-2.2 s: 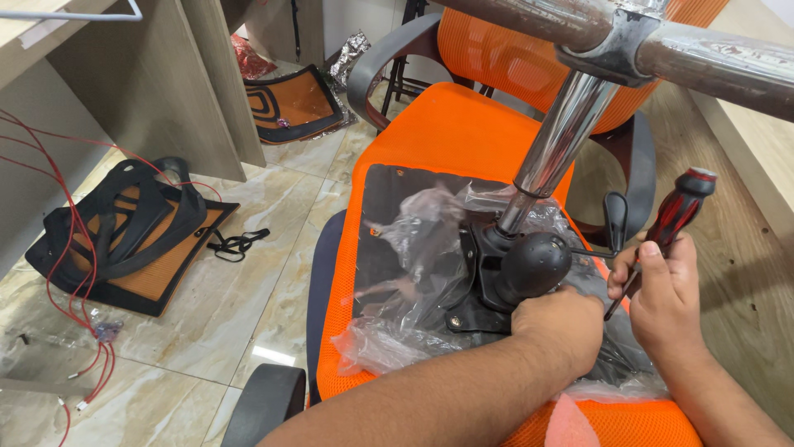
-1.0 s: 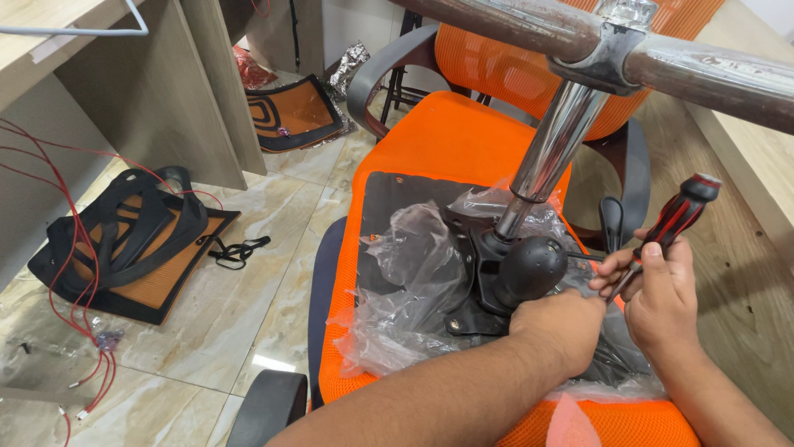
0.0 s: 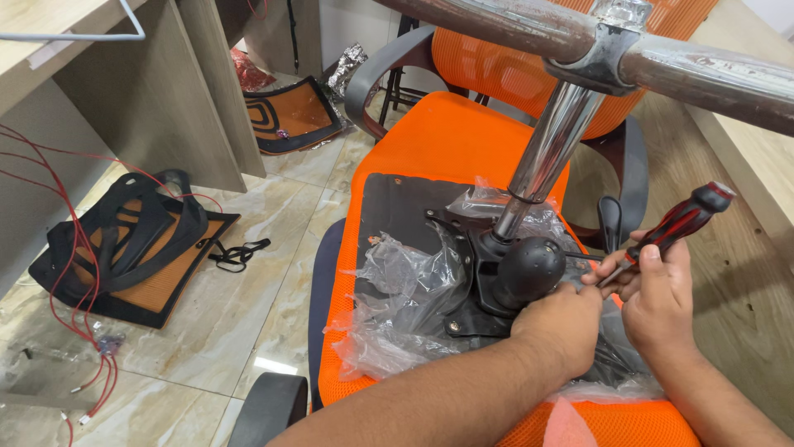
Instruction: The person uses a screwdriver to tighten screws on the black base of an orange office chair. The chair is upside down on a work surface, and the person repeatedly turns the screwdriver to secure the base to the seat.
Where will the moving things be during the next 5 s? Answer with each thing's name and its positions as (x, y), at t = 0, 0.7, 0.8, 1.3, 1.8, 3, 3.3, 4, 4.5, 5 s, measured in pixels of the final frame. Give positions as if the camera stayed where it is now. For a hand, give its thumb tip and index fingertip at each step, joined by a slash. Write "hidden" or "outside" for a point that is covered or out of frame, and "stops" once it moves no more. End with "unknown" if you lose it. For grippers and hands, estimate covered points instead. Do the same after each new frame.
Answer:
red and black screwdriver: (666, 235) (661, 233) (642, 237) (657, 236) (666, 237) (660, 240) (651, 241) (649, 244) (647, 245) (623, 240)
left hand: (577, 343)/(586, 302) (573, 342)/(587, 318) (577, 338)/(586, 316) (579, 344)/(591, 312) (577, 343)/(593, 309) (566, 362)/(564, 320) (568, 358)/(564, 321) (559, 364)/(561, 326) (564, 358)/(561, 325) (559, 364)/(560, 326)
right hand: (653, 247)/(638, 237) (651, 246)/(634, 238) (638, 249)/(623, 243) (670, 248)/(637, 242) (668, 264)/(642, 242) (653, 270)/(632, 251) (642, 273)/(626, 249) (631, 281)/(624, 256) (627, 281)/(619, 255) (626, 251)/(603, 241)

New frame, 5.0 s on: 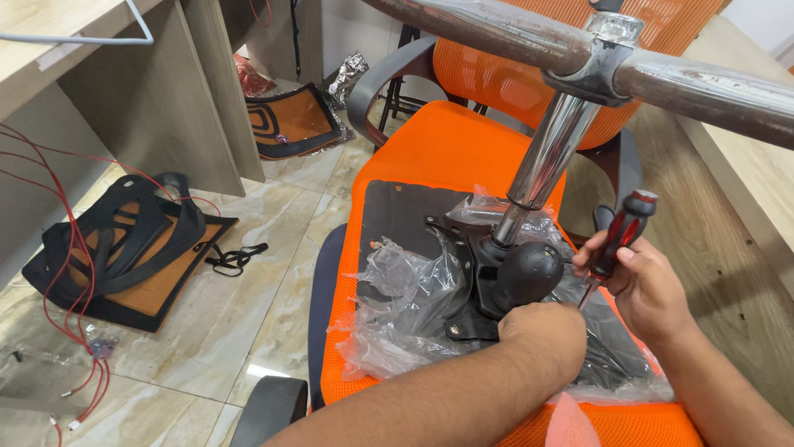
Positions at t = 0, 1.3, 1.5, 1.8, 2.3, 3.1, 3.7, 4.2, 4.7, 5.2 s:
red and black screwdriver: (617, 245) (622, 244) (616, 242) (634, 256) (623, 248) (636, 256) (633, 245) (643, 248) (658, 228) (581, 263)
left hand: (555, 367)/(557, 330) (558, 356)/(557, 332) (557, 357)/(557, 332) (558, 358)/(560, 334) (559, 351)/(560, 331) (560, 352)/(561, 324) (562, 345)/(561, 320) (560, 350)/(561, 317) (556, 354)/(556, 334) (554, 360)/(556, 351)
right hand: (620, 255)/(597, 245) (586, 252)/(598, 255) (594, 255)/(593, 248) (622, 285)/(611, 262) (624, 264)/(607, 237) (617, 292)/(600, 274) (594, 261)/(593, 264) (604, 259)/(610, 272) (622, 243)/(632, 227) (579, 288)/(582, 275)

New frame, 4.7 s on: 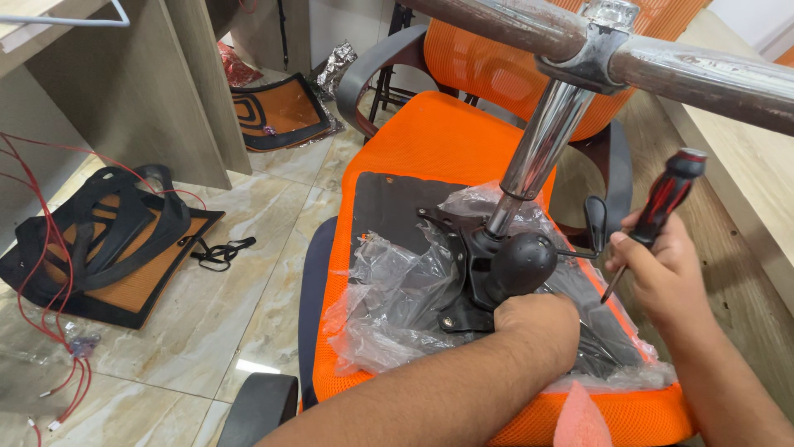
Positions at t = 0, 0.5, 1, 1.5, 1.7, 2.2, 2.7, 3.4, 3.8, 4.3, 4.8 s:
red and black screwdriver: (653, 220) (576, 255) (626, 235) (569, 253) (567, 270) (567, 279) (589, 237) (592, 242) (568, 275) (569, 280) (624, 236)
left hand: (551, 346)/(551, 326) (549, 352)/(551, 343) (549, 353)/(552, 343) (547, 355)/(549, 346) (546, 356)/(549, 345) (547, 349)/(549, 341) (545, 354)/(549, 343) (546, 355)/(549, 346) (544, 358)/(548, 343) (544, 360)/(547, 347) (547, 352)/(550, 340)
right hand: (617, 235)/(626, 219) (573, 280)/(576, 267) (596, 253)/(604, 244) (559, 280)/(564, 267) (554, 287)/(557, 271) (553, 291)/(563, 274) (579, 257)/(592, 258) (578, 261)/(594, 268) (557, 294)/(571, 273) (552, 292)/(564, 275) (607, 242)/(605, 255)

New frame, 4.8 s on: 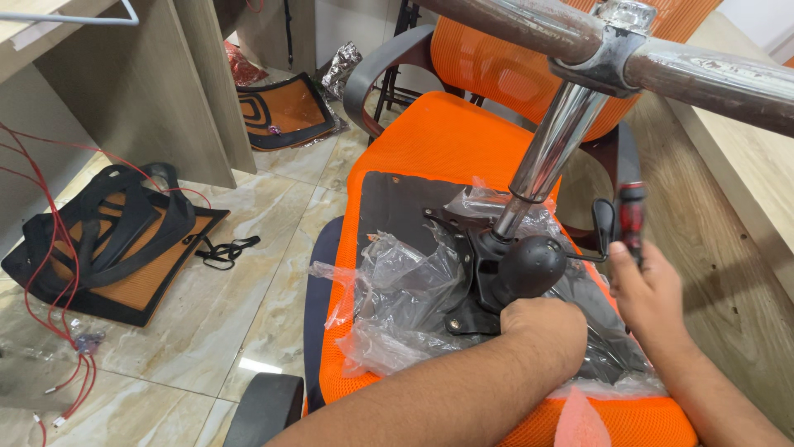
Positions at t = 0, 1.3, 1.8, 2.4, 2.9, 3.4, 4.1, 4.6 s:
red and black screwdriver: (633, 240) (610, 247) (584, 274) (582, 282) (580, 281) (576, 291) (603, 250) (673, 241)
left hand: (553, 356)/(556, 343) (553, 360)/(556, 344) (552, 358)/(555, 344) (552, 356)/(555, 343) (555, 355)/(556, 337) (558, 353)/(555, 315) stops
right hand: (616, 245)/(613, 259) (599, 261)/(603, 253) (577, 289)/(584, 271) (586, 296)/(586, 272) (580, 295)/(579, 271) (569, 300)/(575, 283) (600, 268)/(617, 257) (671, 244)/(648, 249)

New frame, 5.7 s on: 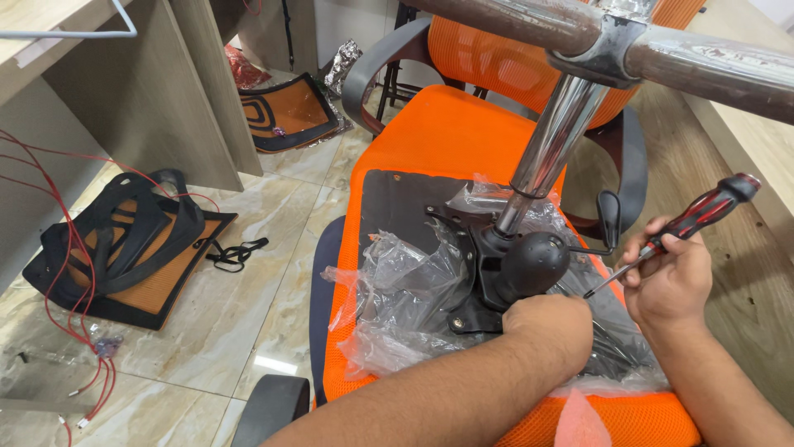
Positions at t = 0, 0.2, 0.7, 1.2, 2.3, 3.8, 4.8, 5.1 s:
red and black screwdriver: (676, 231) (663, 231) (637, 234) (660, 241) (636, 238) (652, 245) (659, 246) (647, 243)
right hand: (672, 239)/(656, 237) (660, 242)/(641, 239) (622, 259)/(610, 246) (640, 259)/(627, 246) (619, 260)/(613, 241) (632, 269)/(618, 252) (626, 255)/(624, 254) (641, 265)/(621, 251)

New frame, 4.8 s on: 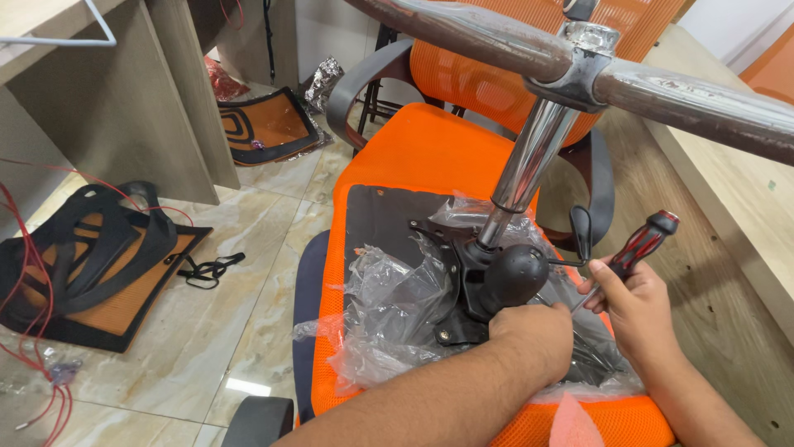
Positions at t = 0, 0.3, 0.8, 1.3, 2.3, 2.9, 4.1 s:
right hand: (599, 266)/(597, 265) (613, 275)/(594, 262) (600, 265)/(598, 267) (596, 274)/(607, 271) (614, 272)/(594, 264) (598, 266)/(596, 262) (613, 272)/(597, 264)

